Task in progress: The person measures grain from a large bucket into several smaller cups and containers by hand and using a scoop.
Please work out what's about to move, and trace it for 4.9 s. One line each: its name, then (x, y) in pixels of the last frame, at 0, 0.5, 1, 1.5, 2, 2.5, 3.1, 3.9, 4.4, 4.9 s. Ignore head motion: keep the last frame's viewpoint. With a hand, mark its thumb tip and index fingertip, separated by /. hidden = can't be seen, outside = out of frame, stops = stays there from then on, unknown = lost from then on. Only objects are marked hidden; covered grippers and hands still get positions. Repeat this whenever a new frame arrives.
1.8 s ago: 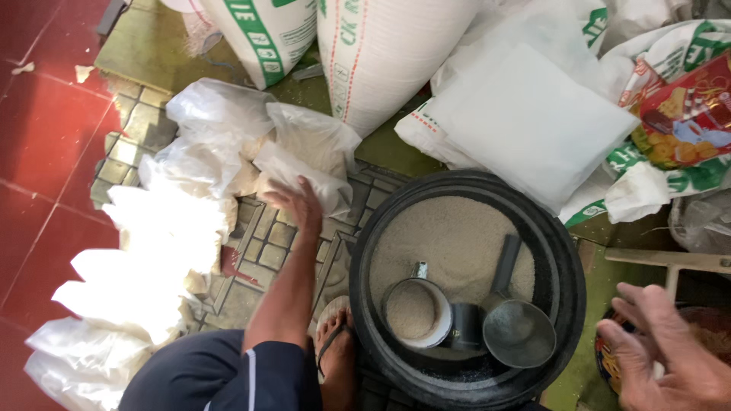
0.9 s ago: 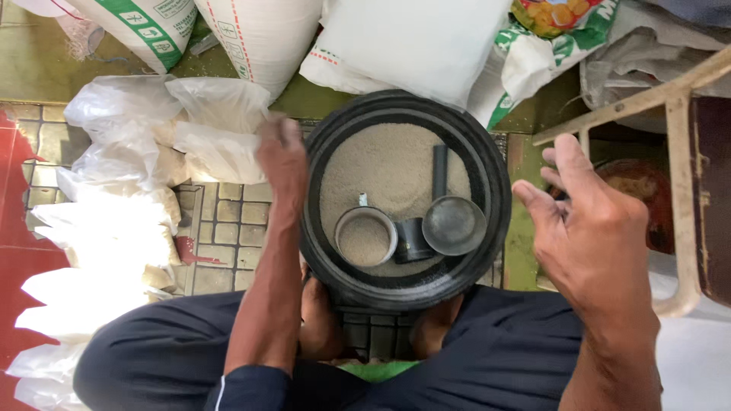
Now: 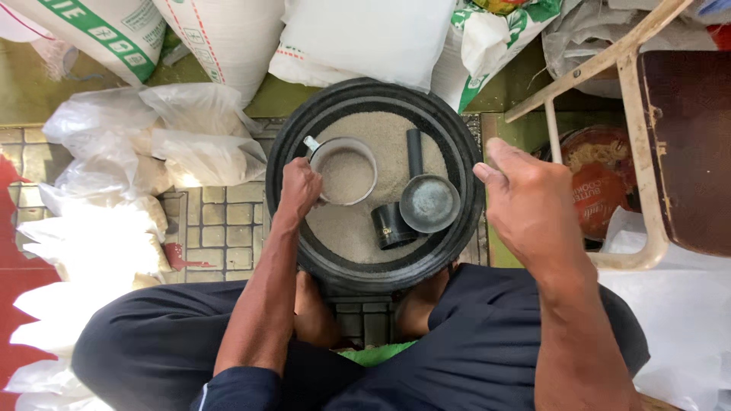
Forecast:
green and white enamel mug: (343, 172) (359, 185) (383, 183) (423, 119) (421, 122) (368, 159) (377, 225) (356, 163) (356, 135) (356, 157)
small black measuring cup: (393, 225) (393, 225) (393, 225) (401, 228) (328, 195) (323, 191) (318, 181) (311, 179) (311, 182) (322, 187)
left hand: (321, 170)/(313, 187) (357, 152)/(353, 157) (332, 119)/(344, 116) (388, 244)/(397, 202) (330, 205)/(328, 205) (314, 192)/(312, 203) (305, 190)/(305, 199) (292, 174)/(296, 184) (294, 180)/(297, 190) (309, 183)/(310, 194)
right hand: (482, 166)/(508, 184) (377, 156)/(366, 126) (406, 166)/(414, 177) (478, 112)/(495, 137) (471, 112)/(483, 137) (380, 140)/(392, 160) (386, 200)/(384, 202) (369, 143)/(368, 148) (373, 133)/(374, 134) (349, 122)/(368, 149)

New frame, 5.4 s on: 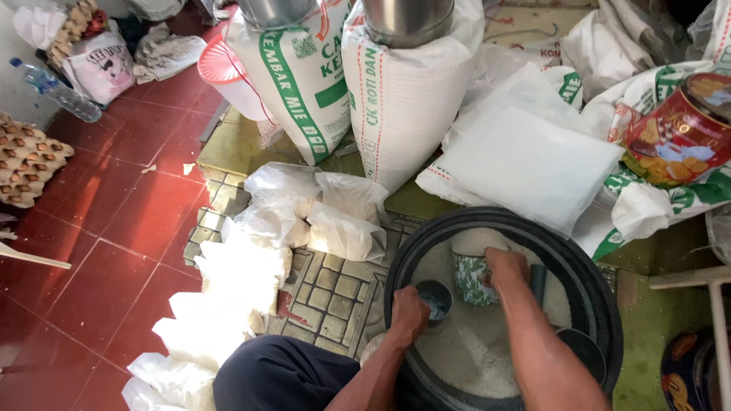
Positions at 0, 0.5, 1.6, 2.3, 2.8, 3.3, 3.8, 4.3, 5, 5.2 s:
green and white enamel mug: (477, 272) (487, 265) (526, 302) (558, 310) (571, 303) (557, 304) (572, 297) (567, 290) (567, 299) (567, 300)
small black measuring cup: (432, 301) (426, 297) (448, 301) (459, 304) (465, 308) (476, 327) stops
larger metal measuring cup: (580, 355) (580, 355) (580, 355) (580, 355) (580, 355) (580, 355) (580, 355) (552, 366) (427, 291) (451, 266)
left hand: (419, 298)/(420, 306) (409, 303)/(407, 308) (434, 317)/(428, 319) (446, 311)/(443, 306) (451, 311)/(451, 300) (473, 341)/(473, 343) (495, 357)/(483, 364) (532, 379)/(522, 379) (406, 307)/(403, 313) (424, 261)/(417, 274)
right hand: (488, 256)/(495, 264) (492, 287)/(494, 292) (538, 303)/(568, 332) (557, 310)/(581, 326) (557, 311)/(586, 319) (540, 315)/(574, 322) (551, 310)/(582, 319) (548, 300)/(582, 309) (548, 308)/(586, 324) (545, 312)/(583, 338)

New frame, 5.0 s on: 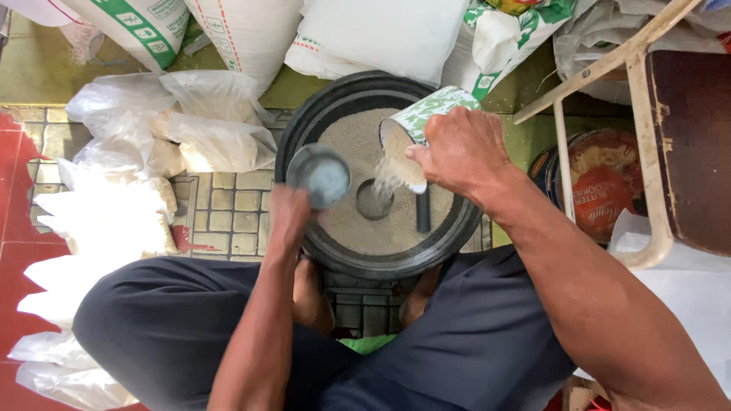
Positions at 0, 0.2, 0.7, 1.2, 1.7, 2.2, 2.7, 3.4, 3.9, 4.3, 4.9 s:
larger metal measuring cup: (319, 177) (338, 147) (369, 125) (362, 140) (339, 155) (340, 156) (341, 155) (335, 159) stops
left hand: (308, 202)/(306, 208) (316, 152)/(311, 167) (349, 133)/(361, 104) (355, 146)/(359, 118) (330, 157)/(325, 157) (333, 160)/(336, 171) (334, 165)/(344, 174) (297, 152)/(292, 168) (293, 193)/(287, 186) (279, 186)/(271, 181) (277, 187)/(272, 184)
right hand: (410, 146)/(445, 152) (407, 150)/(442, 164) (410, 156)/(438, 158) (412, 157)/(440, 161) (410, 157)/(438, 158) (391, 158)/(419, 166) (401, 155)/(426, 159) (401, 164)/(430, 158) (405, 169)/(429, 163) (400, 166)/(423, 160) (407, 163)/(432, 155)

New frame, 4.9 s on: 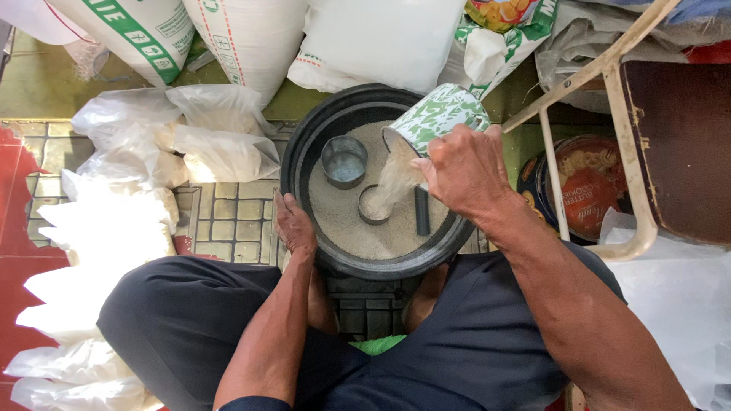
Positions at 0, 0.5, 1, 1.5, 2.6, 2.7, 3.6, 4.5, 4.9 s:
green and white enamel mug: (434, 127) (427, 122) (433, 121) (425, 122) (421, 122) (420, 122) (443, 147) (456, 131) (441, 163)
dark grey leveling pipe: (421, 210) (421, 210) (421, 210) (421, 210) (421, 210) (421, 210) (421, 210) (424, 169) (403, 174)
left hand: (284, 192)/(277, 191) (285, 193)/(277, 190) (284, 194)/(276, 190) (283, 194)/(276, 190) (283, 194)/(276, 188) (283, 194)/(277, 188) (290, 191)/(270, 184) (422, 200)/(422, 212) (389, 196)/(386, 211)
right hand: (418, 159)/(440, 153) (412, 163)/(432, 157) (415, 158)/(434, 153) (411, 169)/(430, 163) (405, 170)/(424, 163) (405, 171)/(423, 164) (461, 141)/(467, 152) (479, 135)/(474, 147) (456, 166)/(454, 176)

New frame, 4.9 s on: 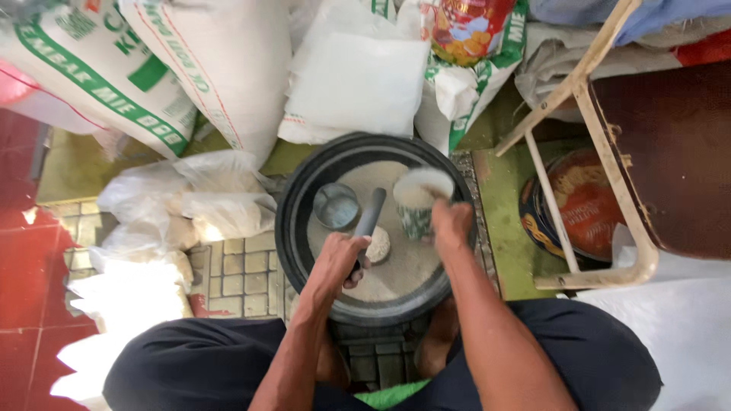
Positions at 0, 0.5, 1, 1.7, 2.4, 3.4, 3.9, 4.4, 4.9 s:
green and white enamel mug: (421, 203) (409, 198) (394, 200) stops
small black measuring cup: (376, 244) (376, 244) (376, 244) (376, 244) (376, 244) (376, 244) (368, 247) (370, 239) (362, 236)
dark grey leveling pipe: (365, 228) (344, 231) (373, 214) (369, 257) (388, 239) (394, 267) (387, 273) stops
left hand: (367, 245)/(367, 259) (351, 249)/(351, 267) (394, 258)/(391, 252) (324, 253)/(322, 252) (336, 259)/(335, 259) (323, 250)/(321, 247) (340, 233)/(331, 221) (326, 236)/(324, 229) (348, 229)/(360, 237)
right hand: (435, 205)/(439, 213) (435, 194)/(427, 207) (379, 218)/(383, 215) (393, 267)/(393, 258) (393, 248)/(393, 237) (382, 259)/(396, 245) (363, 265)/(371, 228) (360, 257)/(375, 220) (354, 260)/(366, 215)

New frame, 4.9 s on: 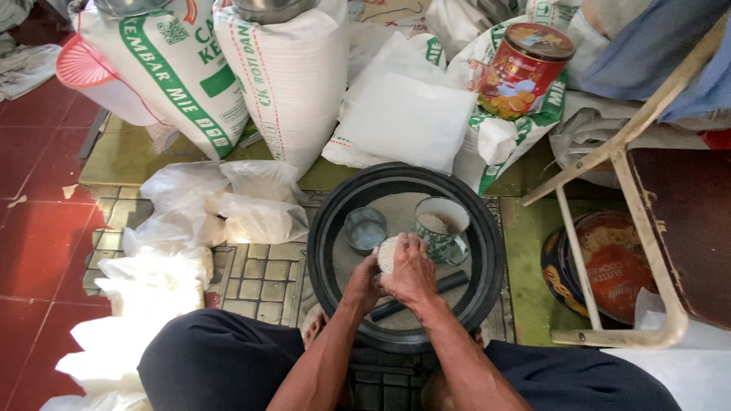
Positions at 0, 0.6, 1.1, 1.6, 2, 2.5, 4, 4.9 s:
small black measuring cup: (391, 257) (392, 258) (400, 250) (418, 228) (420, 223) (414, 214) (407, 190) (404, 183)
left hand: (380, 248)/(388, 257) (377, 247)/(391, 251) (372, 240)/(390, 248) (354, 233)/(341, 231) (358, 239)/(364, 245) (367, 243)/(362, 232) (320, 263)/(301, 252) (319, 263)/(304, 254)
right hand: (384, 278)/(403, 236) (399, 266)/(405, 252) (412, 259)/(412, 250) (430, 234)/(439, 228) (432, 230)/(442, 224) (419, 218)/(439, 215) (411, 193)/(436, 186) (406, 190)/(428, 179)

